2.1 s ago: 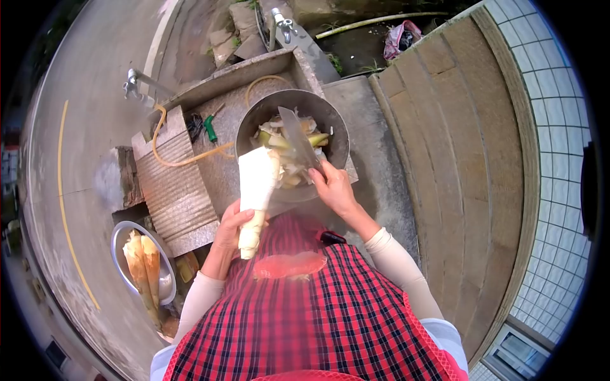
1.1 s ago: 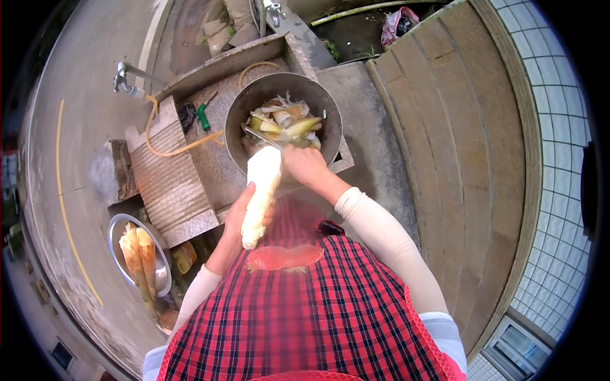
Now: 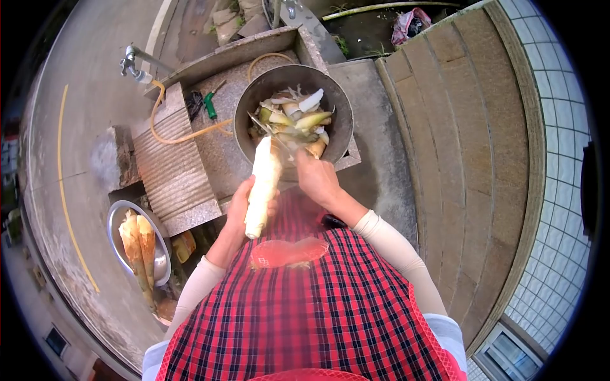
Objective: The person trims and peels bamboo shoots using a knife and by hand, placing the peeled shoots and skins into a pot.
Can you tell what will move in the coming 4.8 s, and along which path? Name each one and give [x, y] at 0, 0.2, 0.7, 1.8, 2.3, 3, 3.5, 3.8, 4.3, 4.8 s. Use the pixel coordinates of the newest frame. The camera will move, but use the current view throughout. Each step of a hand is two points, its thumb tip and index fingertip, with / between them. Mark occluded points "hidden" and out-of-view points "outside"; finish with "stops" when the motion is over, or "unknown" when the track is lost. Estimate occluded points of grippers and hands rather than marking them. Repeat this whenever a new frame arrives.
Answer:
steel kitchen cleaver: [279, 140] [257, 185] [285, 134] [280, 138] [259, 171] [281, 134] [285, 141] [264, 166] [266, 171] [306, 131]
left hand: [252, 176]/[272, 180] [251, 175]/[271, 181] [255, 173]/[276, 183] [241, 173]/[271, 178] [245, 173]/[267, 176] [250, 191]/[264, 188] [270, 201]/[257, 174] [270, 202]/[263, 180] [271, 199]/[269, 183] [274, 198]/[260, 176]
right hand: [300, 165]/[303, 163] [296, 196]/[287, 178] [308, 151]/[309, 149] [309, 166]/[307, 156] [294, 186]/[290, 169] [288, 159]/[295, 168] [298, 164]/[306, 165] [300, 188]/[297, 174] [298, 190]/[300, 183] [325, 150]/[328, 149]

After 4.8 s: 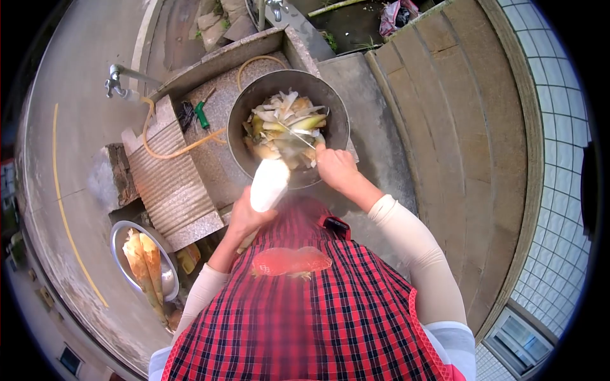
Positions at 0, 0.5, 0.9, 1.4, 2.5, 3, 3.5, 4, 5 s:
steel kitchen cleaver: [302, 139] [264, 178] [268, 179] [286, 140] [280, 153] [262, 177] [288, 141] [274, 168] [289, 150]
peeled white bamboo shoot: [265, 193] [256, 196] [261, 196] [256, 194] [258, 195] [259, 199] [254, 198] stops
left hand: [275, 211]/[259, 188] [268, 205]/[264, 186] [272, 206]/[271, 192] [261, 202]/[265, 194] [246, 189]/[261, 189] [272, 200]/[263, 189] [258, 208]/[260, 195] [271, 209]/[254, 186] [263, 214]/[249, 188]
right hand: [323, 157]/[325, 155] [302, 198]/[296, 182] [303, 198]/[301, 185] [308, 161]/[307, 157] [296, 176]/[301, 174] [298, 201]/[295, 186] [306, 168]/[308, 166] [300, 193]/[301, 185] [311, 177]/[314, 175]

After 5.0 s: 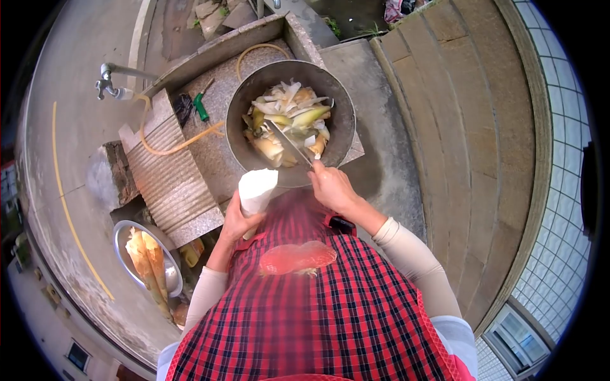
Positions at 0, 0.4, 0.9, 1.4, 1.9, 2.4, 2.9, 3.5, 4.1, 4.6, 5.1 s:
steel kitchen cleaver: [292, 147] [265, 179] [293, 133] [257, 180] [299, 146] [256, 192] [296, 140] [254, 182] [256, 178] [252, 184] [279, 147]
left hand: [265, 214]/[250, 186] [276, 206]/[259, 181] [258, 205]/[261, 190] [272, 207]/[260, 184] [275, 218]/[266, 189] [274, 219]/[268, 191] [274, 213]/[265, 188] [272, 207]/[272, 186] [275, 202]/[274, 192] [271, 198]/[275, 191] [259, 206]/[266, 195]
right hand: [315, 175]/[318, 173] [303, 199]/[303, 192] [312, 155]/[315, 154] [299, 198]/[293, 180] [316, 164]/[318, 160] [297, 205]/[292, 190] [315, 158]/[317, 156] [297, 191]/[291, 177] [300, 186]/[298, 175] [292, 197]/[286, 181] [305, 178]/[309, 174]

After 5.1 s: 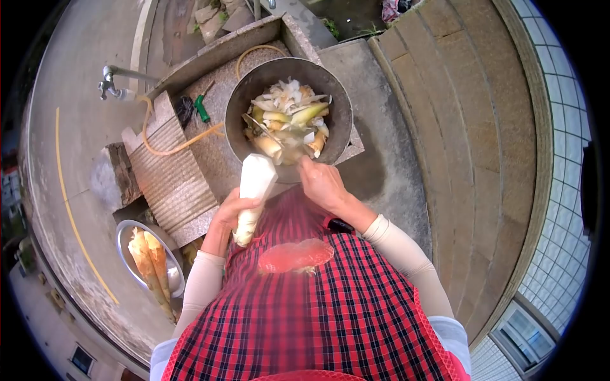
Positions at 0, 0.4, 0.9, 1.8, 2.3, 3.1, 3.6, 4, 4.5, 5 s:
steel kitchen cleaver: [276, 141] [249, 177] [265, 141] [281, 143] [273, 144] [326, 118] [307, 133] [308, 136] [242, 146] [213, 193]
peeled white bamboo shoot: [254, 192] [248, 193] [250, 185] [244, 195] [241, 196] [215, 224] [227, 236] [220, 231] [142, 220] [111, 201]
left hand: [258, 200]/[265, 189] [264, 203]/[257, 179] [262, 201]/[250, 175] [242, 206]/[256, 180] [220, 184]/[260, 175] [201, 217]/[216, 209] [213, 228]/[226, 223] [210, 222]/[223, 221] [131, 213]/[133, 210] [102, 194]/[105, 207]
right hand: [303, 171]/[306, 167] [290, 187]/[285, 175] [292, 161]/[293, 155] [299, 176]/[304, 171] [293, 176]/[296, 168] [331, 141]/[336, 142] [321, 149]/[318, 142] [329, 162]/[325, 146] [263, 178]/[258, 164] [228, 224]/[229, 207]

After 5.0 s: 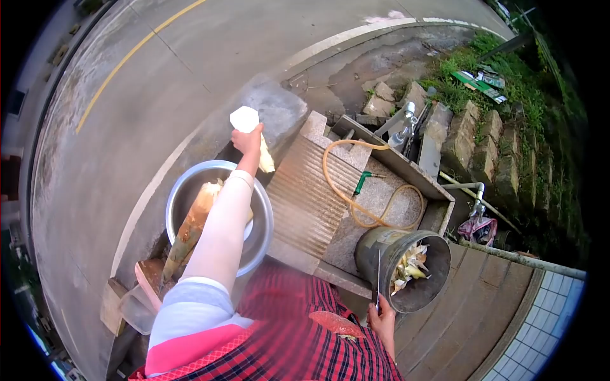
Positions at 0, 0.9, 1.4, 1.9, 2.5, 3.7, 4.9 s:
steel kitchen cleaver: [377, 278] [363, 279] [354, 276] [349, 274] [351, 273] [441, 295] [441, 295]
large unpeeled bamboo shoot: [193, 225] [193, 225] [193, 225] [197, 223] [177, 214] [414, 274] [414, 289]
left hand: [262, 125]/[241, 130] [244, 135]/[239, 139] [207, 213]/[190, 195] [190, 248]/[177, 225] [165, 263]/[158, 234] [404, 298]/[414, 266] [410, 308]/[408, 310]
right hand: [371, 305]/[376, 295] [356, 305]/[362, 295] [348, 302]/[353, 291] [344, 300]/[349, 289] [348, 299]/[354, 287] [434, 307]/[431, 307] [431, 310]/[432, 308]

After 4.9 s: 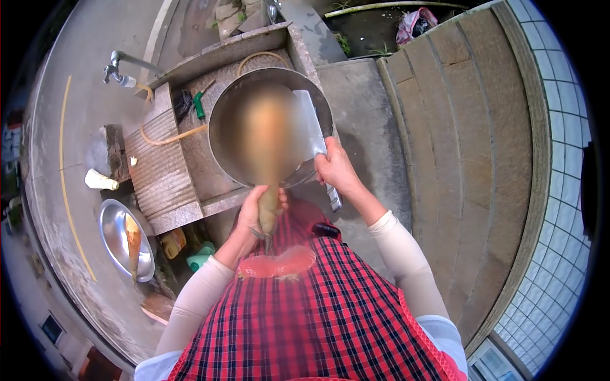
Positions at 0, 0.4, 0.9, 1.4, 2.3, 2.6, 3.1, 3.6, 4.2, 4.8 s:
steel kitchen cleaver: [311, 127] [302, 133] [287, 136] [276, 144] [278, 140] [276, 139] [272, 139] [261, 129] [271, 108] [270, 131]
left hand: [267, 182]/[278, 184] [283, 196]/[272, 190] [293, 203]/[288, 198] [295, 205]/[291, 200] [292, 204]/[291, 200] [292, 201]/[292, 198] [290, 199]/[290, 195] [291, 197]/[289, 197] [287, 202]/[284, 201] [291, 196]/[290, 193]
right hand: [317, 157]/[318, 153] [301, 153]/[308, 146] [299, 153]/[301, 154] [284, 164]/[291, 167] [285, 169]/[292, 165] [284, 166]/[291, 163] [282, 166]/[287, 164] [273, 157]/[277, 150] [268, 129]/[273, 130] [281, 152]/[284, 150]

